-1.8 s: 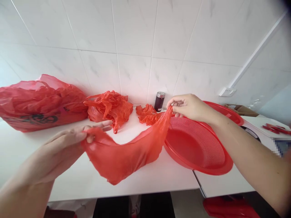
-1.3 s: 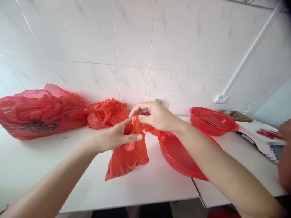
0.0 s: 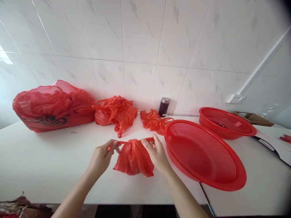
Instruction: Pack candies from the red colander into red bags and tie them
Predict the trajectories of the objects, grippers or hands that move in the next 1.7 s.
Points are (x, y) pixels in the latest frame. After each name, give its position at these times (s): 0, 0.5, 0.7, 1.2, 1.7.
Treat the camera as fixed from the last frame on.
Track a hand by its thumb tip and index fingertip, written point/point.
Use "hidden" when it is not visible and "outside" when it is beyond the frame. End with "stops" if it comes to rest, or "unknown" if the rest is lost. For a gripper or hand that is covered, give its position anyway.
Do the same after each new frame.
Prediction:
left hand: (117, 144)/(120, 151) (125, 142)/(128, 146) (125, 142)/(126, 144) (121, 144)/(121, 147) (111, 142)/(112, 143)
right hand: (145, 141)/(149, 144) (140, 148)/(144, 147) (147, 148)/(149, 151) (152, 149)/(151, 151) (154, 147)/(153, 150)

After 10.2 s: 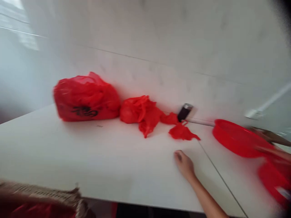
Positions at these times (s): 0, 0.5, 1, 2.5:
red plastic bag: (182, 133) (186, 131) (184, 149) (193, 159)
right hand: (177, 155)/(176, 155) (192, 137)/(192, 129) (186, 165)/(182, 151) (213, 150)/(209, 148)

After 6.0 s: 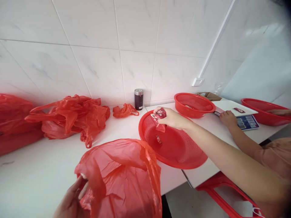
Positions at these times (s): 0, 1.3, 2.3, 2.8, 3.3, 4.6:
red plastic bag: hidden (122, 196) (100, 166) (96, 177) (97, 182) (96, 182)
handful of red wrapped candies: (160, 117) (119, 184) hidden hidden hidden hidden
small handful of wrapped candies: (158, 140) (125, 147) hidden hidden hidden hidden
right hand: (159, 123)/(154, 118) (126, 155)/(119, 147) (109, 115)/(100, 108) (102, 135)/(98, 128) (98, 160)/(100, 149) (105, 169)/(114, 161)

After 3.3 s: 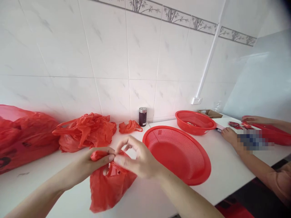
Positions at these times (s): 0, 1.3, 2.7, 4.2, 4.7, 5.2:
red plastic bag: (110, 183) (101, 196) (105, 188) hidden hidden hidden
right hand: (116, 159)/(117, 152) (112, 180)/(120, 173) (127, 167)/(130, 164) unknown

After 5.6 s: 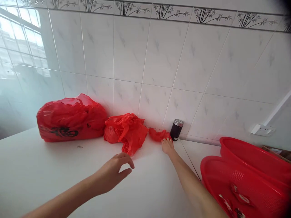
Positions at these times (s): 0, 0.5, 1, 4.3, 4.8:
red plastic bag: (159, 135) (151, 148) (146, 185) hidden hidden
handful of red and yellow candies: (236, 201) (236, 201) (236, 201) (192, 182) (192, 186)
left hand: (127, 169)/(130, 170) (151, 153)/(150, 152) (132, 178)/(136, 182) unknown
right hand: (159, 142)/(159, 141) (165, 146)/(163, 143) (181, 176)/(179, 173) (185, 182)/(182, 160) (183, 187)/(181, 171)

